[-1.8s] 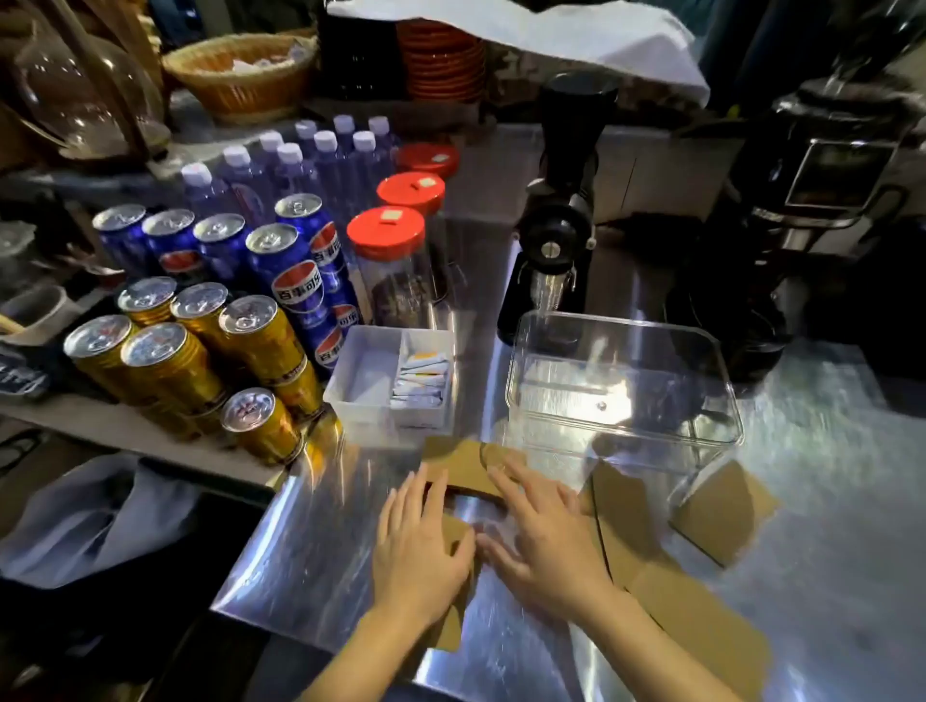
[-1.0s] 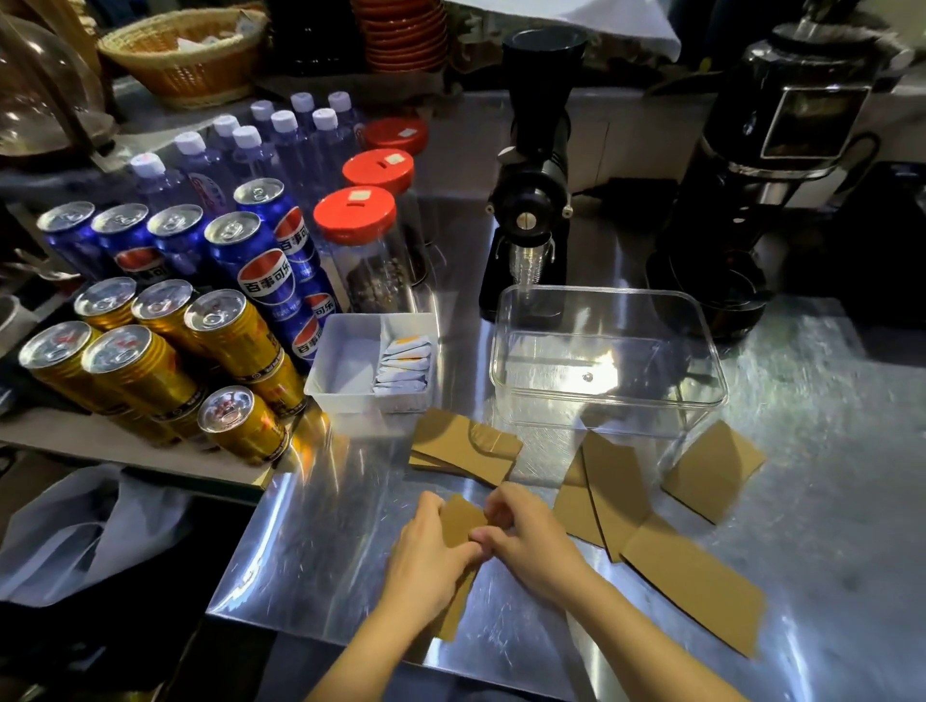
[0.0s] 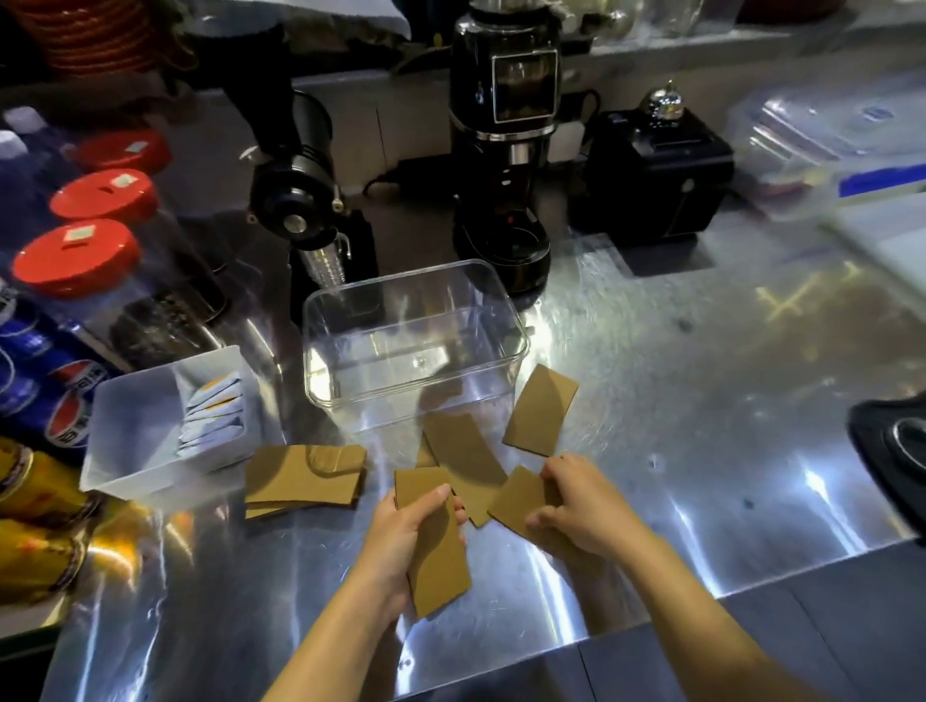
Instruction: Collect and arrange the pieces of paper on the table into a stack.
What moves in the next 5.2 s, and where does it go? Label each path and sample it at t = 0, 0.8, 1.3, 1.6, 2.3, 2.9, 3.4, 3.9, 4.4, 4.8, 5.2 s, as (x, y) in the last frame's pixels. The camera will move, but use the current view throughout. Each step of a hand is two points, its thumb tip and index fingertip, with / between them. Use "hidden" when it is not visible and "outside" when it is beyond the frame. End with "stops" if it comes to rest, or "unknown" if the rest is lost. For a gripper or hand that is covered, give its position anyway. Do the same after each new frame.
brown paper cup sleeve stack: (433, 540) (419, 538) (393, 547) (390, 538) (388, 526) (379, 534) (379, 532) (380, 522) (374, 520) (378, 511) (390, 501)
brown paper cup sleeve: (532, 510) (432, 526) hidden hidden hidden hidden hidden hidden hidden hidden hidden
brown paper cup sleeve: (466, 460) (466, 460) (462, 460) (463, 465) (399, 517) hidden hidden hidden hidden hidden hidden
brown paper cup sleeve: (430, 454) (430, 454) (430, 454) (430, 454) (430, 454) (431, 465) (438, 467) (442, 500) (442, 489) (435, 463) (394, 493)
left hand: (452, 490)/(454, 495) (441, 503)/(467, 486) (404, 493)/(396, 467) (397, 480)/(392, 463) (393, 481)/(377, 451) (395, 487)/(380, 455) (397, 486)/(378, 453) (394, 471)/(375, 448) (388, 468)/(366, 446) (385, 455)/(368, 436) (394, 456)/(377, 426)
right hand: (522, 514)/(544, 491) (444, 487)/(448, 472) (453, 494)/(499, 460) (470, 465)/(486, 462) (423, 493)/(425, 506) (427, 509)/(453, 449) (439, 501)/(472, 451) (458, 468)/(485, 460) (441, 514)/(481, 474) (451, 464)/(467, 450) (438, 455)/(446, 462)

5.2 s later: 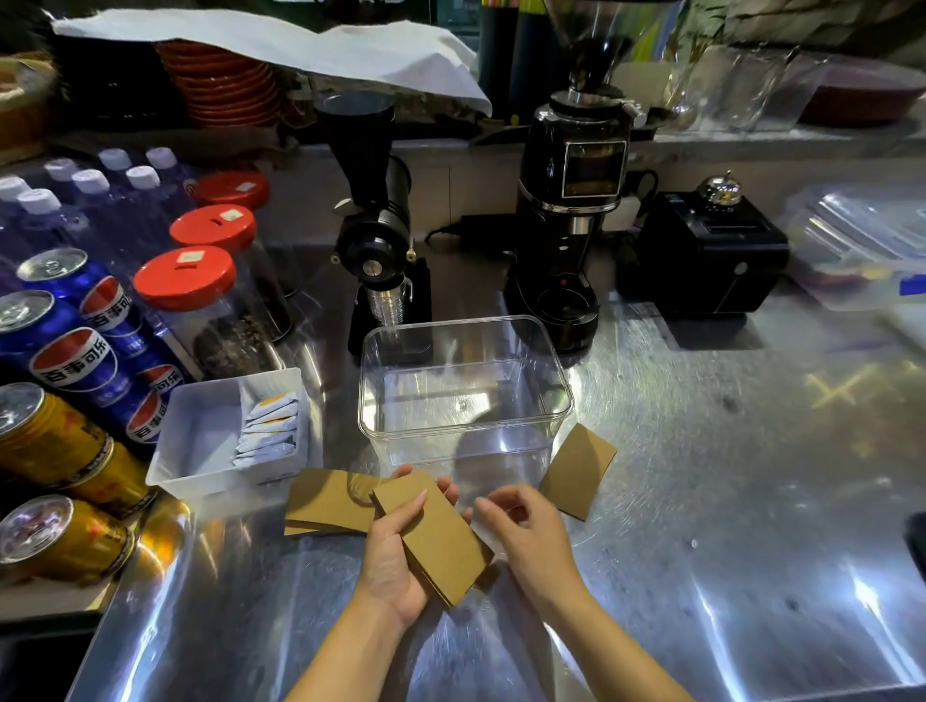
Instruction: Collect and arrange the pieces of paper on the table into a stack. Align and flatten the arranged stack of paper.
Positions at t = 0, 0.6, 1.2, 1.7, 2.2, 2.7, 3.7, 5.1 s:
brown paper cup sleeve stack: (430, 540) (436, 558) (450, 541) (437, 542) (436, 543) (466, 534) (495, 524) (506, 517)
brown paper cup sleeve: (577, 470) (583, 462) (581, 484) (496, 507) (443, 535) hidden hidden hidden
left hand: (435, 496)/(420, 464) (443, 508)/(433, 480) (462, 495)/(451, 469) (447, 492)/(434, 475) (448, 499)/(436, 471) (490, 531)/(496, 470) (459, 489)/(473, 498) (458, 528)/(463, 514)
right hand: (474, 501)/(481, 509) (537, 462)/(609, 471) (587, 483)/(600, 480) (505, 502)/(511, 499) (450, 523)/(456, 521) (496, 519)/(478, 497) (527, 494)/(521, 498) (518, 518)/(531, 491)

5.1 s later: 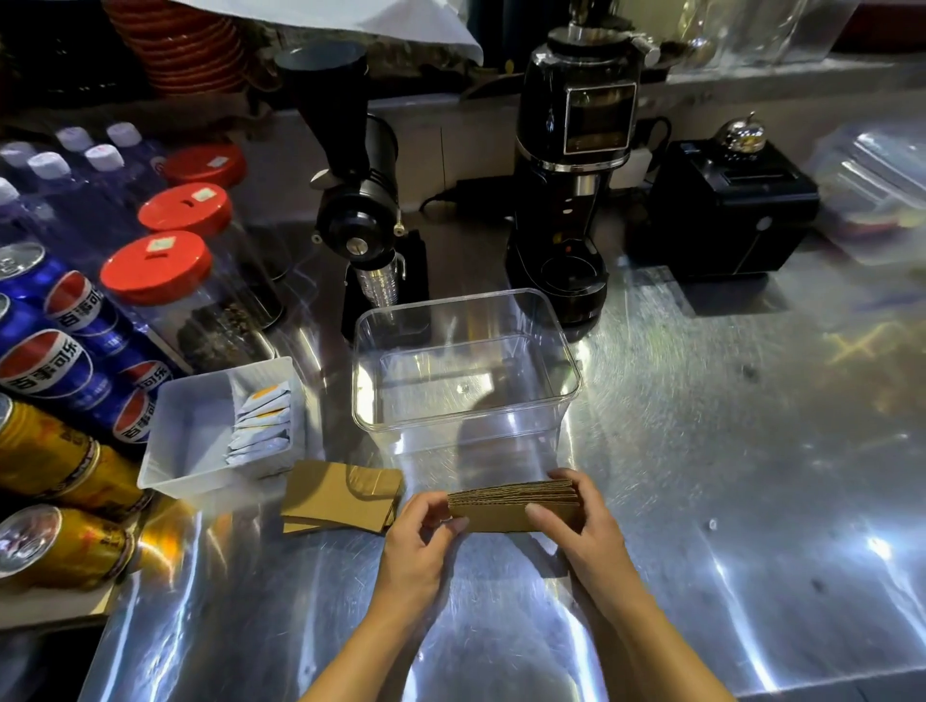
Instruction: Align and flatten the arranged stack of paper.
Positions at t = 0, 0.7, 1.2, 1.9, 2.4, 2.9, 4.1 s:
brown paper cup sleeve stack: (512, 507) (506, 499) (359, 487) (339, 495) (402, 504) (449, 502) (439, 517)
small pile of brown paper sleeves: (342, 498) (342, 498) (342, 498) (330, 520) hidden hidden hidden
left hand: (463, 519)/(467, 506) (451, 498)/(456, 477) (307, 470)/(315, 464) (312, 481)/(296, 476) (376, 524)/(373, 485) (432, 530)/(410, 465) (433, 562)/(398, 471)
right hand: (525, 508)/(538, 478) (557, 508)/(553, 489) (401, 501)/(415, 492) (365, 482)/(403, 469) (433, 521)/(436, 490) (458, 526)/(483, 462) (489, 473)/(473, 483)

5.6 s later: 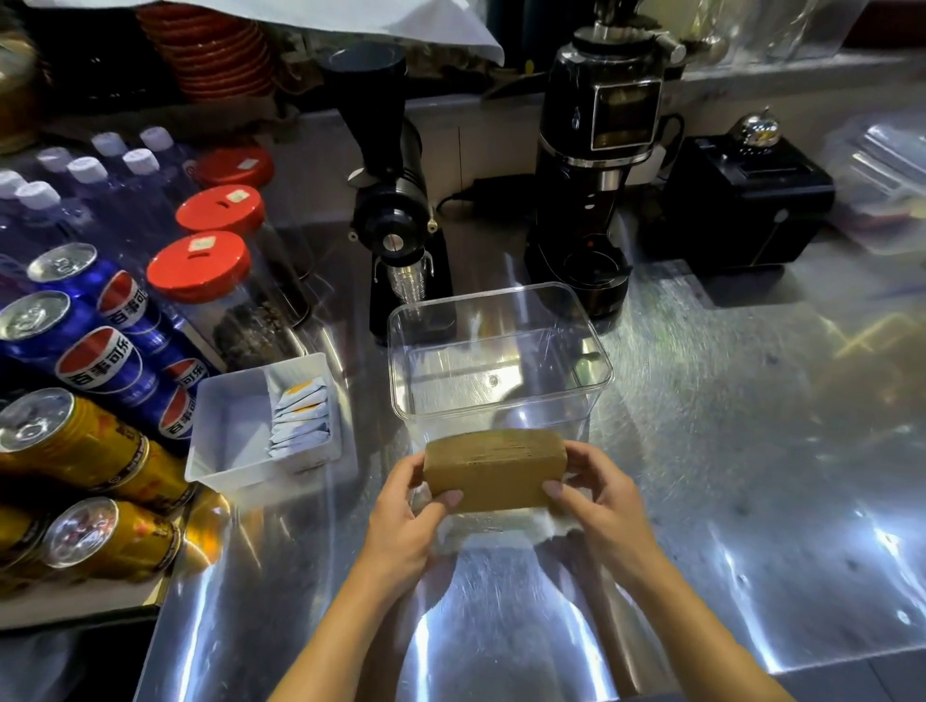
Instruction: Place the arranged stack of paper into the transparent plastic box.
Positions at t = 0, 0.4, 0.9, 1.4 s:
brown paper cup sleeve stack: (495, 469) (492, 328) (486, 344) (483, 346)
left hand: (449, 493)/(452, 453) (455, 335)/(454, 317) (459, 348)/(459, 345) (455, 348)/(456, 353)
right hand: (541, 486)/(544, 451) (541, 328)/(541, 307) (524, 344)/(524, 337) (514, 343)/(522, 335)

